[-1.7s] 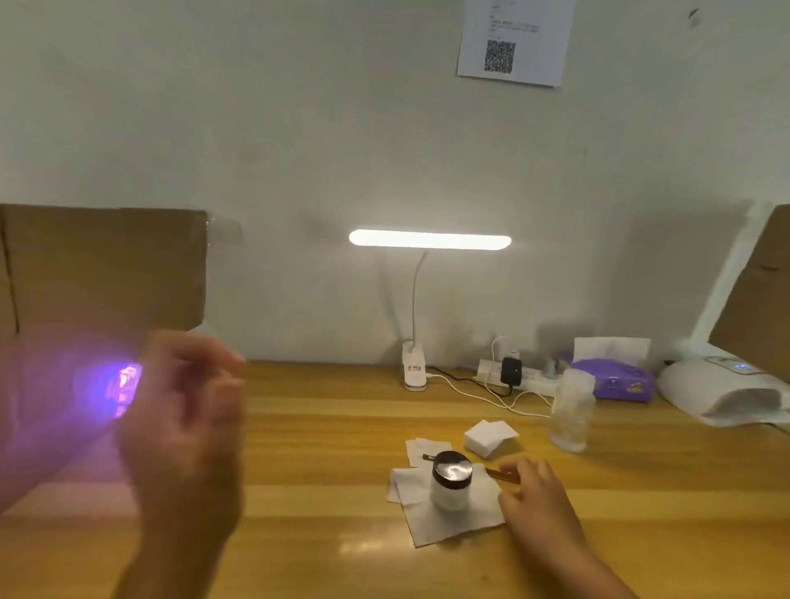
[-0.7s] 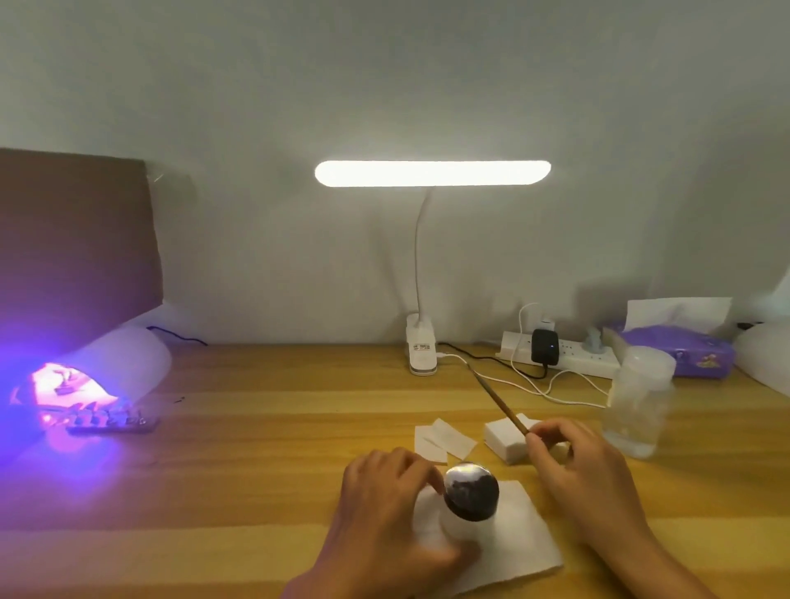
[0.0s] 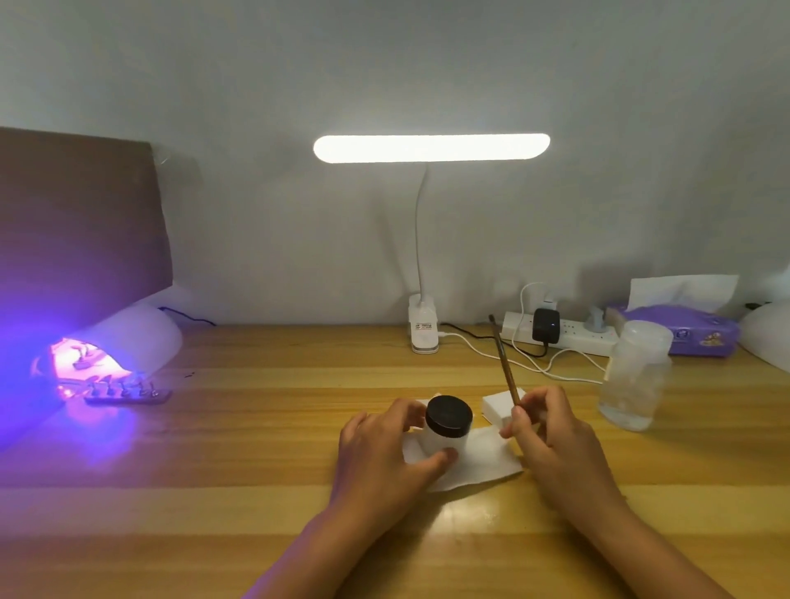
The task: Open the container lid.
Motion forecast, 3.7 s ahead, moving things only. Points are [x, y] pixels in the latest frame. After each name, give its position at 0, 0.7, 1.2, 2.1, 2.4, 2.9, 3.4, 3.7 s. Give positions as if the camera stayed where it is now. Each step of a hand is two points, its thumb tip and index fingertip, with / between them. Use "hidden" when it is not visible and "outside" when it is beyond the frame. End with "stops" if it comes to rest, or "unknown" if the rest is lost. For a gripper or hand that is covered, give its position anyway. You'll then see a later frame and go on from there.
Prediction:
thin brown nail brush: [510, 377] [500, 401] [550, 381] [573, 374] [560, 376] [488, 368] [437, 388] [524, 379]
small frosted jar: [443, 440] [464, 457] [495, 415] [512, 406] [506, 410] [452, 409] [421, 430] [422, 430]
black jar lid: [448, 415] [478, 428] [516, 394] [535, 387] [523, 392] [462, 384] [421, 403] [423, 404]
white tissue sheet: [463, 459] [449, 493] [426, 429] [436, 437] [440, 441] [429, 443] stops
left hand: [458, 445]/[432, 410] [418, 454]/[401, 443] [388, 392]/[381, 387] [399, 436]/[411, 394] [423, 439]/[438, 411] [390, 429]/[407, 409] [380, 429]/[391, 424] [364, 411]/[370, 408]
right hand: [512, 412]/[515, 405] [467, 442]/[480, 424] [510, 405]/[519, 395] [529, 391]/[538, 389] [516, 401]/[529, 393] [456, 389]/[463, 370] [406, 407]/[437, 374] [521, 391]/[525, 376]

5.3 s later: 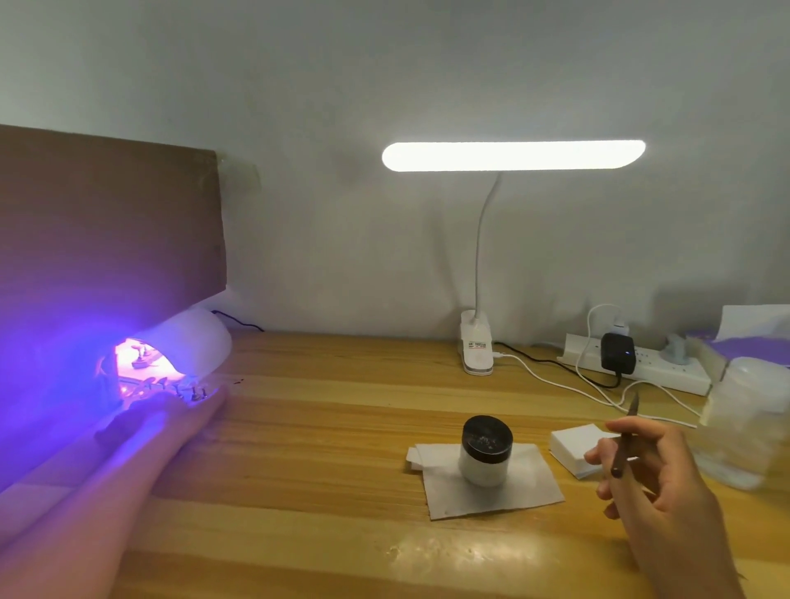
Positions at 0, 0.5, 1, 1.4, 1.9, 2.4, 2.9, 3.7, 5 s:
thin brown nail brush: [625, 438] [618, 441] [641, 446] [662, 434] [671, 444] [696, 468] [615, 506] [634, 493] [694, 489]
wooden stand with five fake nails: hidden [157, 397] [225, 486] [525, 588] [566, 538] [554, 530] [562, 531] [555, 483] [569, 512]
right hand: [594, 447]/[600, 428] [595, 446]/[593, 431] [618, 442]/[615, 434] [641, 423]/[634, 434] [666, 421]/[632, 422] [665, 411]/[622, 430] [563, 546]/[577, 477] [559, 518]/[593, 447] [622, 517]/[625, 435]

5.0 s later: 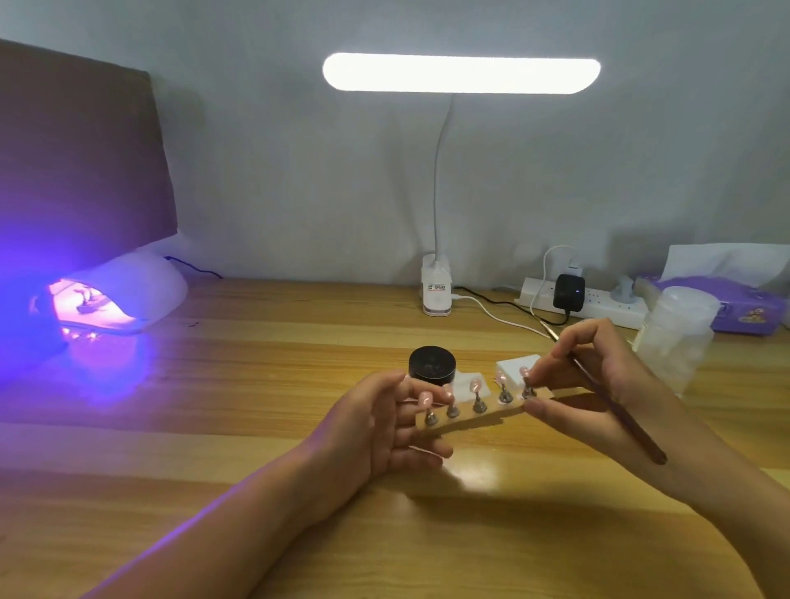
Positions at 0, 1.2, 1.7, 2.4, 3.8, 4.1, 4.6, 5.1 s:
thin brown nail brush: [601, 390] [575, 402] [570, 403] [546, 408] [564, 428] [570, 435] [544, 433] [545, 454]
small frosted jar: [432, 388] [432, 388] [432, 390] [451, 385] [486, 428] [490, 440] [475, 432] [467, 453]
black jar lid: [432, 363] [432, 363] [437, 363] [488, 379] [528, 407] [530, 418] [511, 414] [508, 438]
wooden stand with five fake nails: [481, 410] [495, 442] stops
left hand: [425, 376]/[458, 404] [446, 438]/[440, 426] [435, 398]/[425, 357] [471, 410]/[448, 352] [527, 485]/[494, 394] [534, 489]/[499, 400] [516, 457]/[482, 400] [514, 499]/[502, 428]
right hand: [534, 416]/[550, 350] [532, 383]/[539, 377] [542, 368]/[522, 350] [469, 402]/[498, 359] [509, 385]/[507, 397] [510, 398]/[505, 393] [473, 419]/[500, 382] [479, 439]/[485, 404]

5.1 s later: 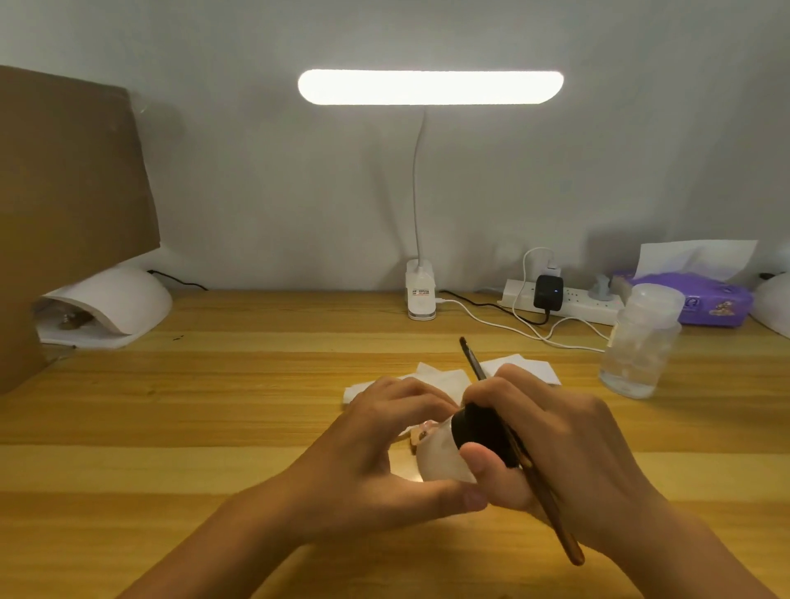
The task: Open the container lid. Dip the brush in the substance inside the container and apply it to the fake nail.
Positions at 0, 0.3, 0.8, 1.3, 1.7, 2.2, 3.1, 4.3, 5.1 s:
thin brown nail brush: [520, 448] [514, 436] [504, 419] [559, 372] [590, 385] [584, 401] [584, 379] [502, 412] [500, 422]
small frosted jar: [447, 452] [447, 448] [426, 420] [420, 394] [424, 400] [406, 383] [385, 385] [433, 410] [431, 409]
black jar lid: [484, 435] [480, 429] [460, 412] [509, 373] [559, 389] [560, 408] [540, 416] stops
left hand: [492, 493]/[481, 426] [490, 484]/[462, 413] [463, 454]/[439, 388] [448, 426]/[422, 355] [449, 431]/[424, 363] [435, 412]/[402, 354] [403, 403]/[377, 353] [454, 439]/[425, 379] [453, 439]/[428, 374]
right hand: [456, 438]/[463, 404] [444, 438]/[457, 401] [446, 441]/[449, 377] [488, 414]/[518, 343] [544, 415]/[568, 362] [542, 428]/[567, 381] [535, 366]/[530, 360] [460, 416]/[474, 408] [455, 427]/[462, 411]

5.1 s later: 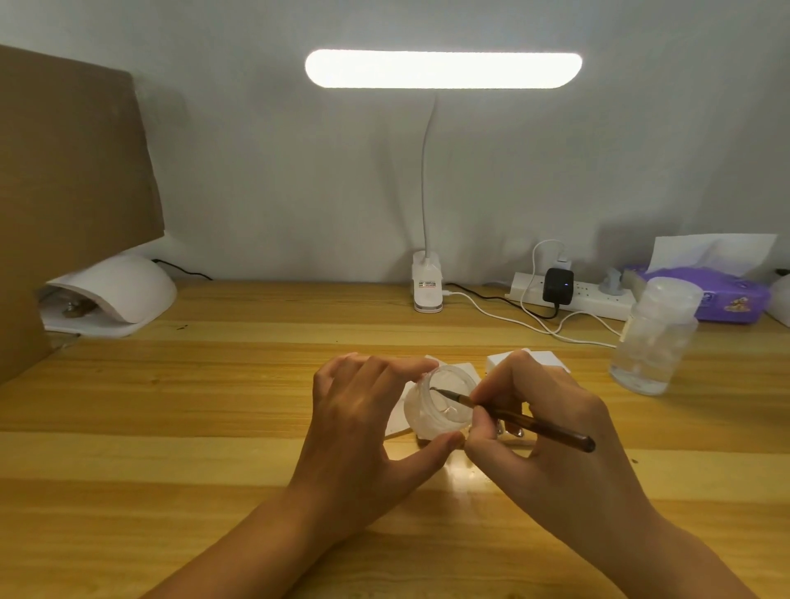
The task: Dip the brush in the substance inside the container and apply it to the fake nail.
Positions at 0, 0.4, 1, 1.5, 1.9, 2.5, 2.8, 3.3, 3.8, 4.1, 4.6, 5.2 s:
thin brown nail brush: [512, 417] [517, 408] [518, 410] [512, 415] [514, 415] [511, 415] [522, 395] [520, 407] [519, 412] [525, 410] [521, 412] [516, 392]
right hand: [465, 422]/[472, 406] [474, 408]/[485, 399] [469, 410]/[480, 400] [468, 414]/[474, 402] [473, 409]/[476, 398] [474, 416]/[469, 402] [480, 400]/[482, 391] [476, 407]/[474, 391] [481, 410]/[471, 400] [487, 403]/[474, 395] [485, 406]/[474, 401] [475, 389]/[478, 390]

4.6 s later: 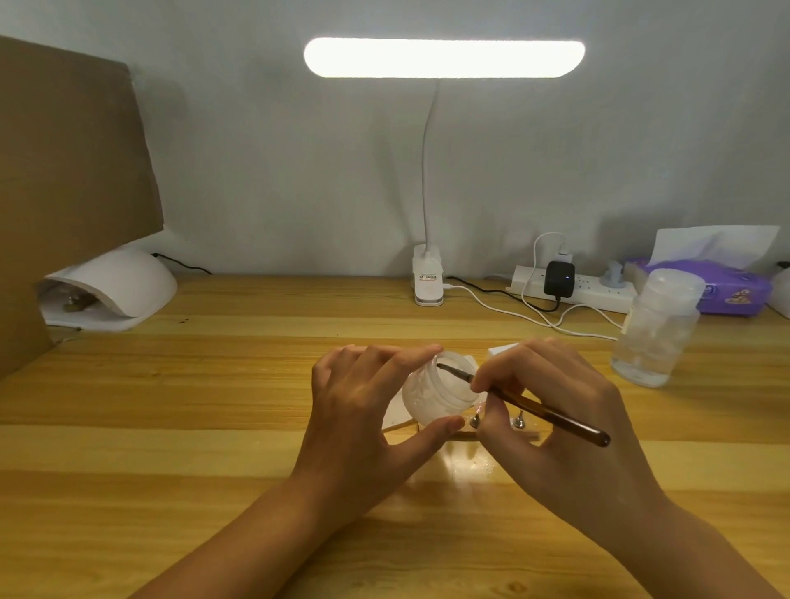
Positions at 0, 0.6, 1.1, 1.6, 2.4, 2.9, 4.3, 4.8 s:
thin brown nail brush: [522, 403] [518, 382] [520, 383] [545, 361] [528, 371] [575, 348] [543, 399] [531, 414]
small frosted jar: [439, 389] [444, 387] [447, 390] [446, 389] [446, 392] [420, 367] [383, 366] [383, 366]
left hand: [461, 416]/[437, 347] [462, 421]/[435, 350] [464, 424]/[437, 351] [463, 424]/[438, 350] [464, 425]/[443, 354] [440, 393]/[412, 338] [445, 417]/[441, 412] [440, 425]/[434, 425]
right hand: [487, 397]/[475, 392] [477, 380]/[480, 381] [480, 389]/[479, 386] [505, 356]/[502, 361] [488, 358]/[493, 372] [548, 325]/[527, 333] [486, 392]/[478, 392] [474, 411]/[469, 412]

